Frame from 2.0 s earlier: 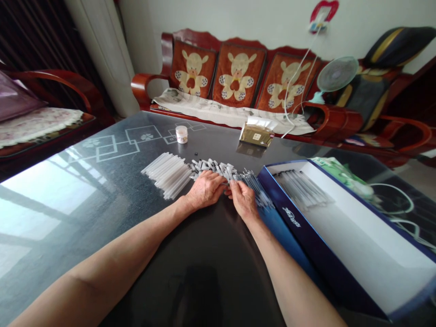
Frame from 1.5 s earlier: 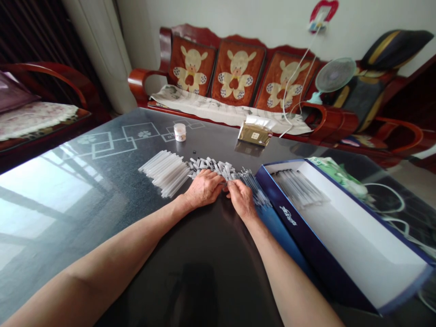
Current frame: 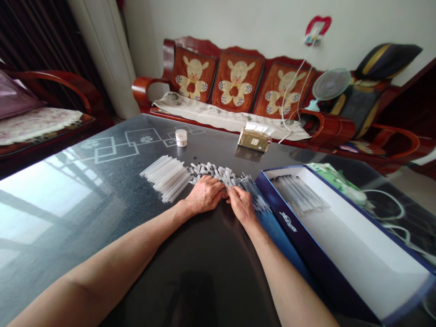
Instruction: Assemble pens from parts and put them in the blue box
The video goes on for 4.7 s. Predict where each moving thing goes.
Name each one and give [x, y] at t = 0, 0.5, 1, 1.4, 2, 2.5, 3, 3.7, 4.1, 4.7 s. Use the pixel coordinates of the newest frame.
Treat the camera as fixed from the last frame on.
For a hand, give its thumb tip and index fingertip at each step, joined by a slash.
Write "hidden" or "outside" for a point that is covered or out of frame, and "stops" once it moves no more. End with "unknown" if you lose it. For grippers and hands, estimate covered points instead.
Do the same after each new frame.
translucent pen barrel with grey tip: [226, 190] [220, 183] [208, 179] [204, 180] hidden hidden hidden [223, 185] [223, 187] [225, 187]
left hand: [224, 192]/[224, 190] [223, 182]/[220, 185] [213, 174]/[216, 164] [214, 175]/[217, 168] [218, 183]/[223, 176] [220, 184]/[222, 178] [222, 185]/[224, 184] [223, 188]/[222, 192] [223, 189]/[217, 194] [224, 191]/[225, 188]
right hand: [228, 186]/[225, 194] [234, 183]/[228, 189] [221, 194]/[216, 194] [234, 192]/[230, 186] [229, 192]/[227, 191] [232, 188]/[229, 186] [237, 184]/[233, 177] [232, 184]/[234, 181] [230, 184]/[230, 182] [229, 192]/[224, 189]

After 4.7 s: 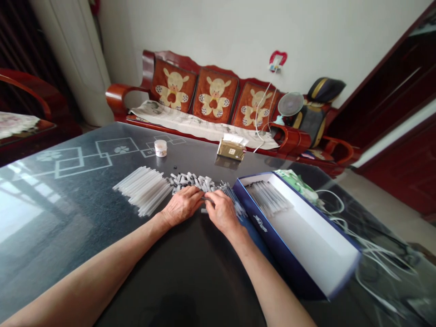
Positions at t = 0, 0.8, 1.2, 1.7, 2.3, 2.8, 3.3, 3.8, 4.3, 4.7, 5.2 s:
translucent pen barrel with grey tip: [204, 196] [268, 195] hidden hidden hidden hidden hidden hidden hidden hidden hidden
translucent pen barrel: hidden hidden hidden hidden [154, 209] [203, 198] [197, 199] [197, 198] [199, 200] [198, 198] [197, 196]
thin pen refill: hidden hidden hidden hidden hidden hidden [222, 201] [213, 211] [212, 210] [209, 210] hidden
left hand: [203, 200]/[205, 196] [191, 189]/[197, 183] [176, 176]/[182, 173] [166, 194]/[161, 197] [168, 189]/[168, 189] [202, 199]/[207, 193] [195, 199]/[206, 191] [192, 197]/[203, 189] [196, 201]/[205, 197] [202, 198]/[208, 188] [194, 191]/[199, 182]
right hand: [207, 201]/[203, 198] [270, 201]/[269, 200] [245, 196]/[241, 193] [210, 214]/[205, 214] [212, 212]/[206, 212] [228, 206]/[228, 207] [230, 201]/[226, 197] [228, 203]/[222, 198] [224, 203]/[218, 200] [222, 208]/[218, 196] [222, 208]/[222, 211]

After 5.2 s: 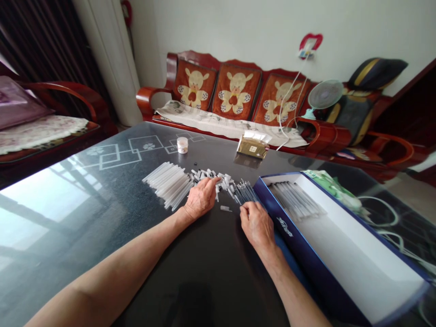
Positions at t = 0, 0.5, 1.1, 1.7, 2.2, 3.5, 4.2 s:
translucent pen barrel: [217, 193] [216, 195] [212, 188] hidden hidden [221, 187] [225, 189]
left hand: [214, 187]/[220, 179] [215, 188]/[222, 181] [209, 179]/[211, 170] [212, 182]/[215, 174] [218, 187]/[219, 184] [220, 191]/[223, 188] [223, 193]/[225, 191]
right hand: [243, 207]/[242, 210] [245, 197]/[246, 197] [225, 192]/[220, 189] [226, 196]/[222, 191] [229, 188]/[227, 185] [226, 189]/[225, 190] [230, 189]/[228, 199]

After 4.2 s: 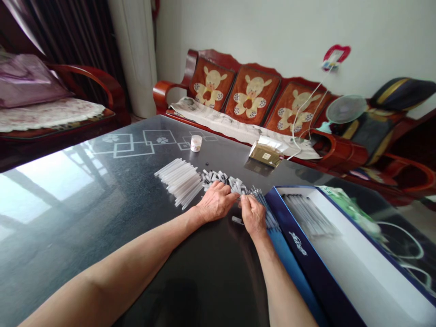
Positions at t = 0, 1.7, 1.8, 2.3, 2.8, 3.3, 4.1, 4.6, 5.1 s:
translucent pen cap: [236, 220] [236, 220] [236, 220] [236, 220] [236, 220] [237, 208] [245, 195] [238, 197] [242, 194]
translucent pen barrel: [238, 195] [228, 178] [223, 177] [220, 179] [227, 194] [230, 194] [235, 193] [233, 196] [236, 193]
grey pen grip tip: [241, 195] [224, 170] [219, 170] [226, 171] hidden hidden hidden hidden hidden
left hand: [236, 199]/[237, 197] [230, 186]/[231, 185] [227, 181]/[227, 186] [225, 181]/[227, 173] [224, 189]/[231, 183] [229, 192]/[232, 187] [235, 199]/[234, 196] [233, 199]/[227, 201] [235, 198]/[232, 194]

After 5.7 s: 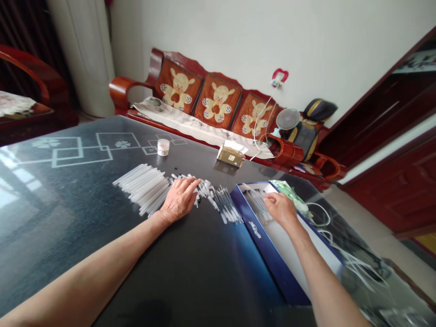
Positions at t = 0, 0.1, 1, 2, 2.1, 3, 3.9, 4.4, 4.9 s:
translucent pen barrel: hidden hidden hidden [165, 197] [175, 200] [170, 206] [165, 202] [168, 203] [169, 201]
thin pen refill: hidden hidden hidden hidden hidden hidden [228, 193] [209, 194] [205, 196]
left hand: [195, 193]/[201, 181] [194, 193]/[201, 182] [163, 194]/[164, 197] [171, 196]/[168, 196] [178, 197]/[176, 197] [200, 201]/[204, 195] [199, 195]/[197, 193] [203, 201]/[204, 196] [201, 199]/[206, 192]
right hand: [265, 200]/[262, 199] [266, 205]/[264, 206] [207, 217]/[200, 214] [205, 219]/[200, 217] [205, 219]/[200, 217] [225, 202]/[224, 205] [228, 191]/[225, 191] [211, 195]/[208, 194] [211, 194]/[210, 194]

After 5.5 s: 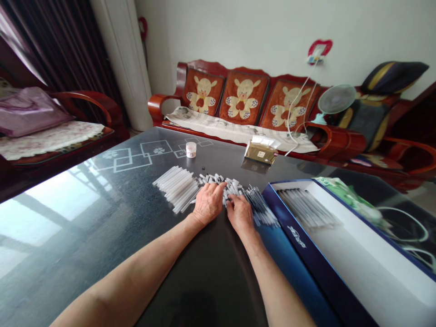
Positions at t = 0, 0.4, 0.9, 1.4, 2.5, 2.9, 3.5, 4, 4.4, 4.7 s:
translucent pen barrel: [195, 201] [196, 202] [198, 198] [198, 198] hidden hidden hidden [227, 194] [213, 182] [213, 182]
grey pen grip tip: hidden [233, 197] [233, 194] [233, 195] [232, 196] [232, 197] [232, 195] [233, 194] [219, 181] [221, 183]
left hand: [221, 192]/[225, 184] [224, 194]/[227, 188] [228, 197]/[231, 192] [228, 199]/[232, 195] [229, 199]/[231, 201] [230, 200]/[231, 200] [230, 200]/[230, 202] [230, 196]/[230, 193] [219, 181]/[217, 190] [220, 181]/[221, 185]
right hand: [230, 201]/[227, 197] [232, 199]/[234, 196] [234, 197]/[234, 192] [233, 197]/[232, 192] [234, 192]/[231, 204] [235, 195]/[232, 201] [235, 194]/[232, 205] [242, 191]/[236, 197] [235, 194]/[228, 207] [236, 190]/[232, 205]

